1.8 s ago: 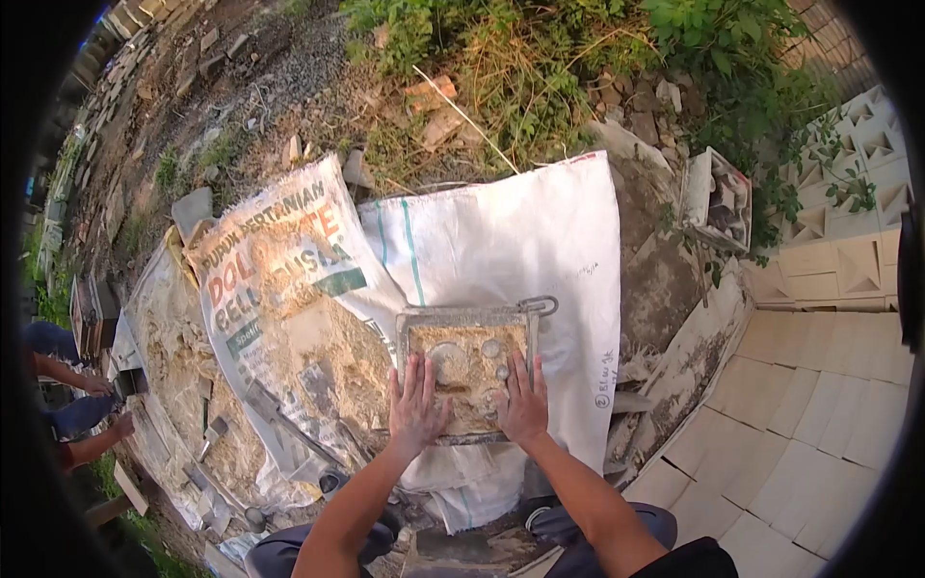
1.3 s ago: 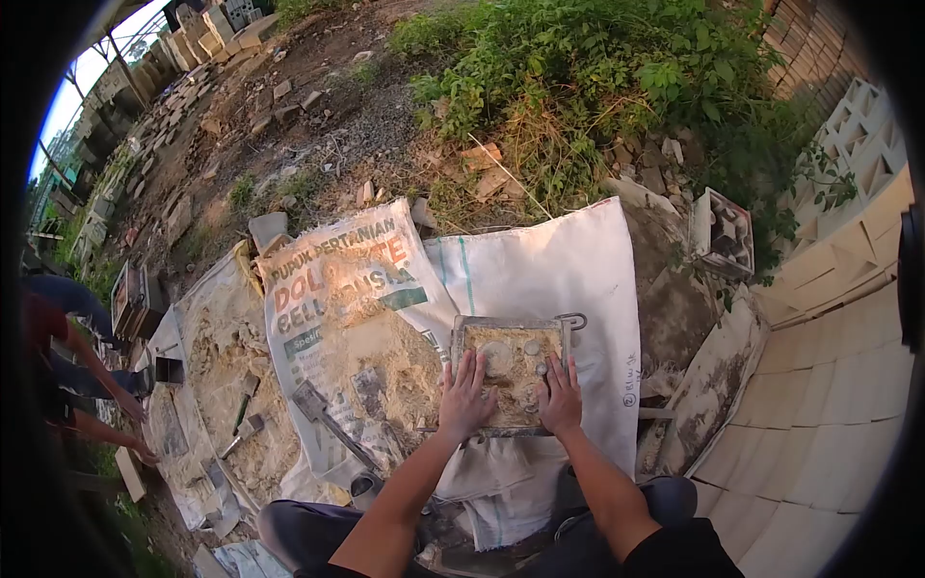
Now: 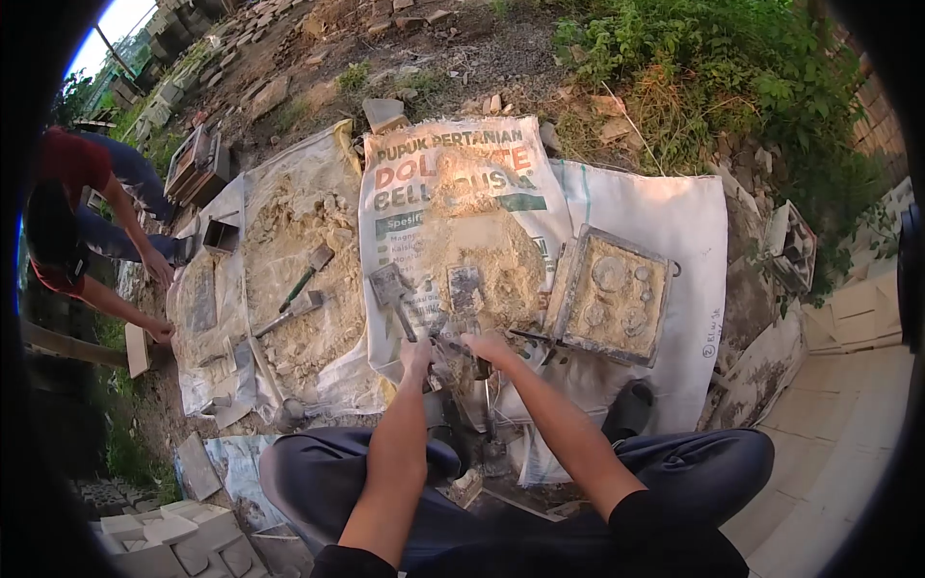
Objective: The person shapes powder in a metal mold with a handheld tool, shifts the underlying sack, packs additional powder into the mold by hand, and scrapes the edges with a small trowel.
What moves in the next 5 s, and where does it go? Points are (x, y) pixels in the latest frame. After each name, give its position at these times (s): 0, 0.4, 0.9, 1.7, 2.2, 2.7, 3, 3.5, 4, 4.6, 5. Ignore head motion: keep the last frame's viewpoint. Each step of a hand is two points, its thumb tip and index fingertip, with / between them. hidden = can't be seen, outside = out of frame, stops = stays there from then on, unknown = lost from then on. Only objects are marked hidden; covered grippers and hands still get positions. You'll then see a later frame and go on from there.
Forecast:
printed dolomite sack: (462, 246) (462, 246) (462, 246) (461, 255) (475, 251) (463, 257) (458, 250) (458, 251) (458, 249) (454, 238) (477, 268)
flat-bladed trowel: (467, 303) (505, 305) (503, 349) (490, 346) (536, 371) (494, 366) (502, 304) (543, 257) (545, 154) (581, 162) (613, 180)
metal tamper with flat head: (396, 303) (382, 308) (359, 331) (334, 314) stops
left hand: (436, 346)/(429, 349) (396, 318)/(396, 337) (384, 370)/(374, 372) (409, 343)/(394, 347) (414, 282)/(410, 287) (345, 340)/(335, 336) (392, 342)/(385, 340) (447, 200)/(431, 187) (389, 188)/(366, 196) (355, 179)/(354, 181) (343, 222)/(354, 226)
right hand: (466, 338)/(484, 341) (508, 342)/(524, 322) (511, 383)/(522, 365) (495, 388)/(514, 367) (549, 401)/(558, 391) (512, 396)/(524, 395) (497, 349)/(513, 332) (518, 284)/(538, 282) (533, 177)/(550, 174) (568, 202)/(583, 191) (591, 209)/(603, 212)

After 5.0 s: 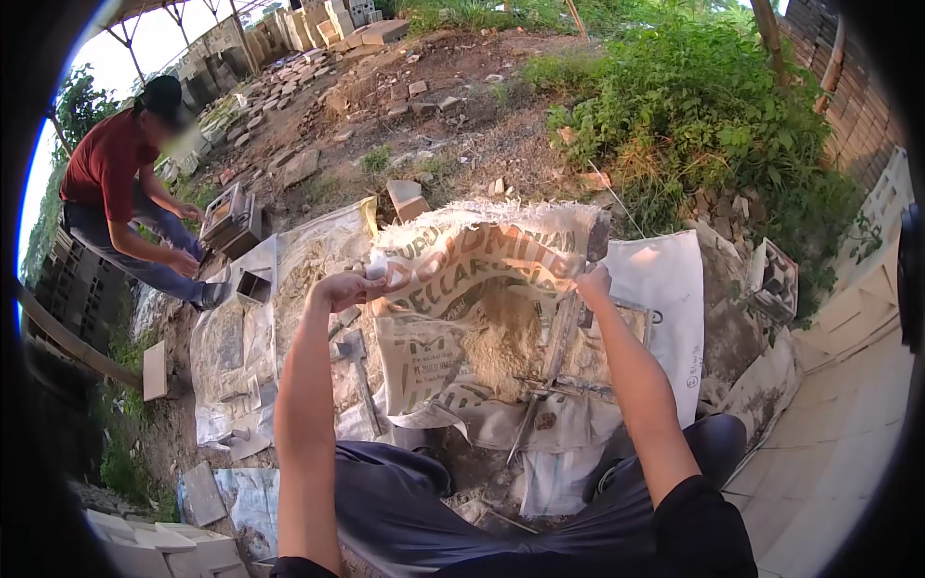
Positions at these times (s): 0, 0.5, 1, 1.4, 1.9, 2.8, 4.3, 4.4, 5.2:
flat-bladed trowel: (594, 246) (555, 289) (537, 319) (541, 329) (527, 326) (499, 306) (453, 326) stops
left hand: (383, 277)/(390, 282) (416, 297)/(399, 284) (489, 347)/(468, 330) (492, 320)/(484, 310) (489, 308)/(490, 300) (458, 349)/(441, 340) (479, 305)/(496, 304) (506, 293)/(524, 290) (596, 325)/(586, 308)
right hand: (575, 270)/(586, 272) (527, 316)/(550, 311) (523, 338)/(538, 335) (531, 343)/(536, 340) (514, 355)/(523, 343) (499, 327)/(511, 327) (525, 316)/(513, 313) (553, 308)/(537, 302) (676, 370)/(665, 364)

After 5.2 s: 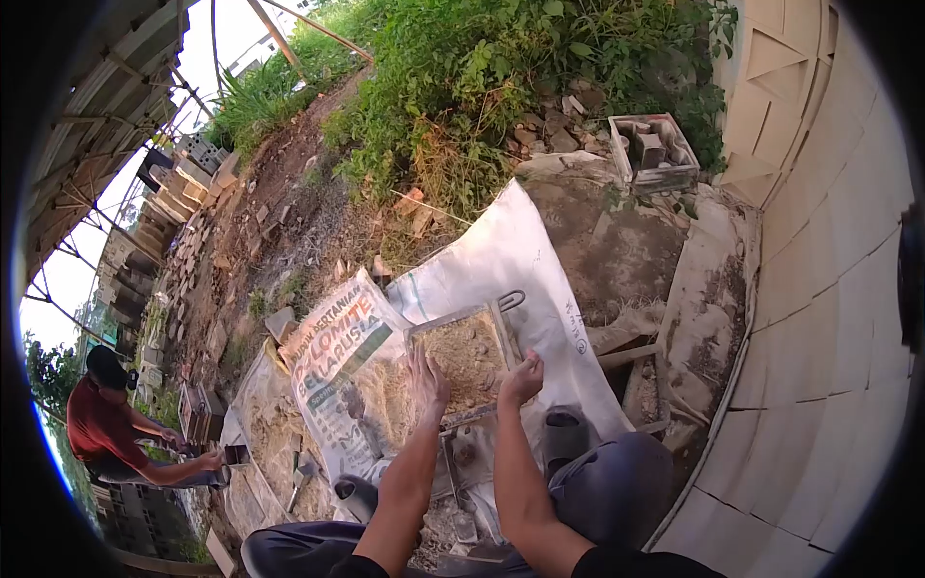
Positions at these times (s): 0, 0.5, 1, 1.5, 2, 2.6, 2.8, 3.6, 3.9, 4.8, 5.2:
left hand: (432, 359)/(419, 347) (456, 336)/(446, 322) (492, 334)/(473, 313) (500, 365)/(481, 338) (499, 338)/(483, 315) (511, 333)/(482, 313) (491, 340)/(463, 318) (434, 355)/(414, 340) (419, 339)/(415, 332) (467, 355)/(470, 329) (481, 380)/(483, 352)
right hand: (539, 354)/(529, 351) (520, 350)/(518, 353) (521, 351)/(517, 354) (519, 352)/(515, 359) (522, 352)/(519, 352) (526, 353)/(521, 352) (521, 352)/(520, 351) (516, 351)/(518, 349) (518, 351)/(519, 350) (520, 352)/(520, 349) (534, 351)/(523, 352)

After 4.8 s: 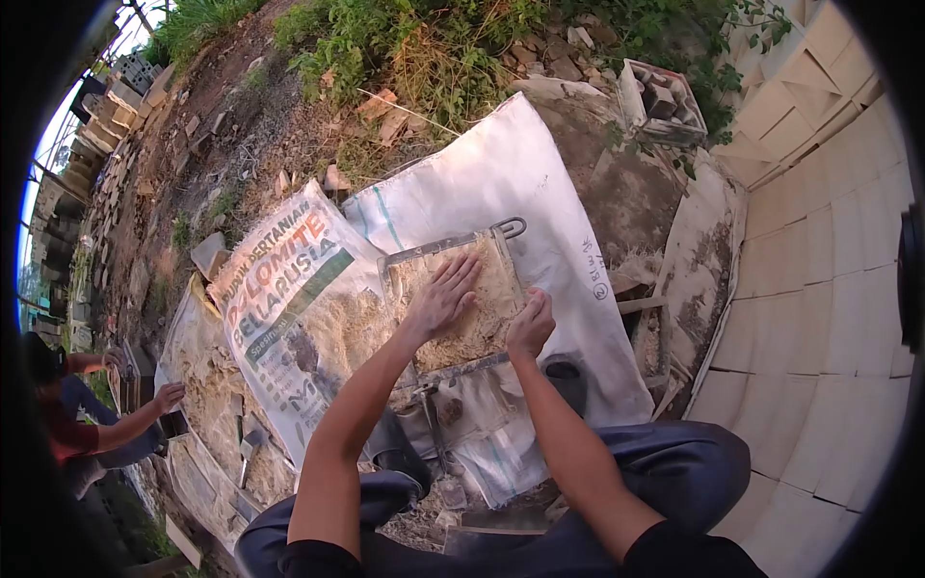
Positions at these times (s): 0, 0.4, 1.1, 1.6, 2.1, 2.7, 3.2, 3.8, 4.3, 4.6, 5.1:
left hand: (474, 295)/(477, 261) (493, 328)/(495, 291) (542, 323)/(524, 285) (453, 343)/(416, 316) (432, 364)/(418, 364) (417, 338)/(408, 340) (435, 333)/(415, 304) (458, 325)/(436, 293) (452, 322)/(427, 293) (435, 324)/(403, 301) (365, 387)/(333, 381)
right hand: (541, 294)/(534, 289) (554, 293)/(533, 292) (555, 312)/(527, 335) (503, 324)/(511, 307) (444, 379)/(447, 345) (447, 342)/(460, 306) (435, 331)/(449, 296) (469, 298)/(482, 264) (458, 313)/(469, 273) (448, 313)/(455, 274) (334, 323)/(332, 312)

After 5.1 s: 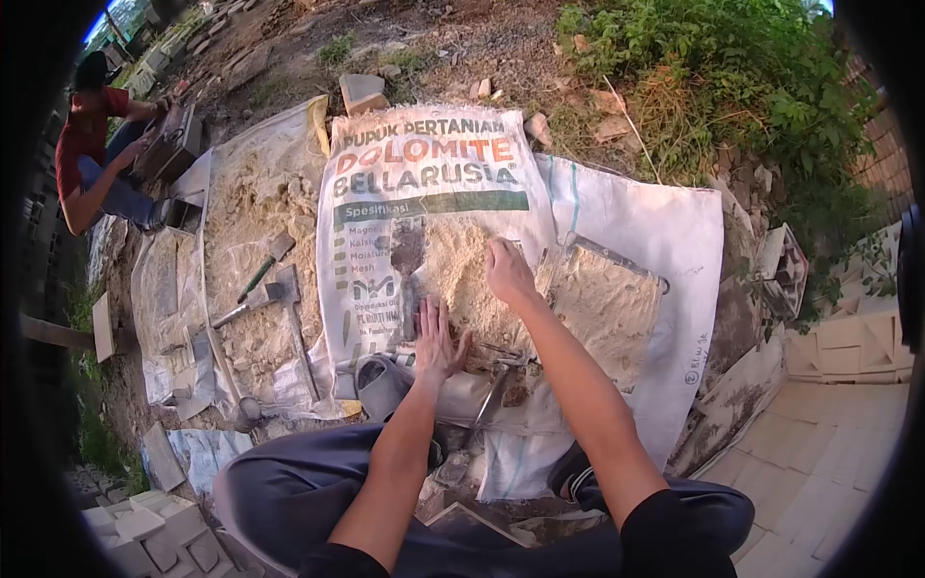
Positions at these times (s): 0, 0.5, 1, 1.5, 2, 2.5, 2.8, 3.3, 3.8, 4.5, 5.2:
metal paddle tool with rod handle: (484, 412) (484, 412) (484, 412) (484, 412) (484, 412) (484, 412) (484, 412) (484, 412) (487, 402) (549, 376) (617, 410)
left hand: (466, 329)/(434, 301) (472, 312)/(457, 262) (474, 246)/(473, 229) (452, 252)/(483, 241) (588, 296)/(577, 267) (638, 336)/(639, 305) (638, 371)/(652, 345) (512, 334)/(513, 306) (498, 378)/(476, 344) (527, 411)/(526, 394) (603, 401)/(611, 390)
right hand: (491, 253)/(493, 242) (505, 268)/(514, 257) (488, 246)/(496, 236) (511, 258)/(487, 246) (661, 297)/(647, 279) (666, 354)/(661, 343) (666, 359)/(659, 347) (638, 353)/(638, 350) (485, 397)/(498, 405) (582, 369)/(590, 368) (612, 446)/(627, 433)

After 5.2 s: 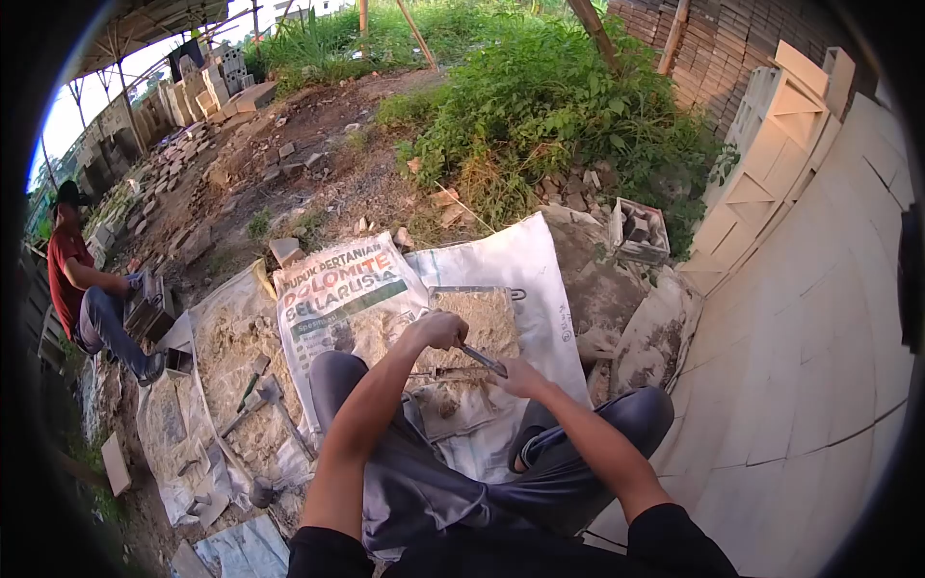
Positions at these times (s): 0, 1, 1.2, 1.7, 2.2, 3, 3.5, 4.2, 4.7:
metal paddle tool with rod handle: (480, 357) (489, 325) (498, 334) (501, 349) (499, 351) (488, 327) (465, 342) (453, 338) (453, 334)
right hand: (486, 377)/(502, 372) (497, 360)/(495, 381) (501, 367)/(498, 386) (505, 377)/(501, 395) (502, 377)/(501, 394) (487, 363)/(483, 383) (468, 368)/(466, 389) (457, 372)/(454, 392) (456, 370)/(454, 391)

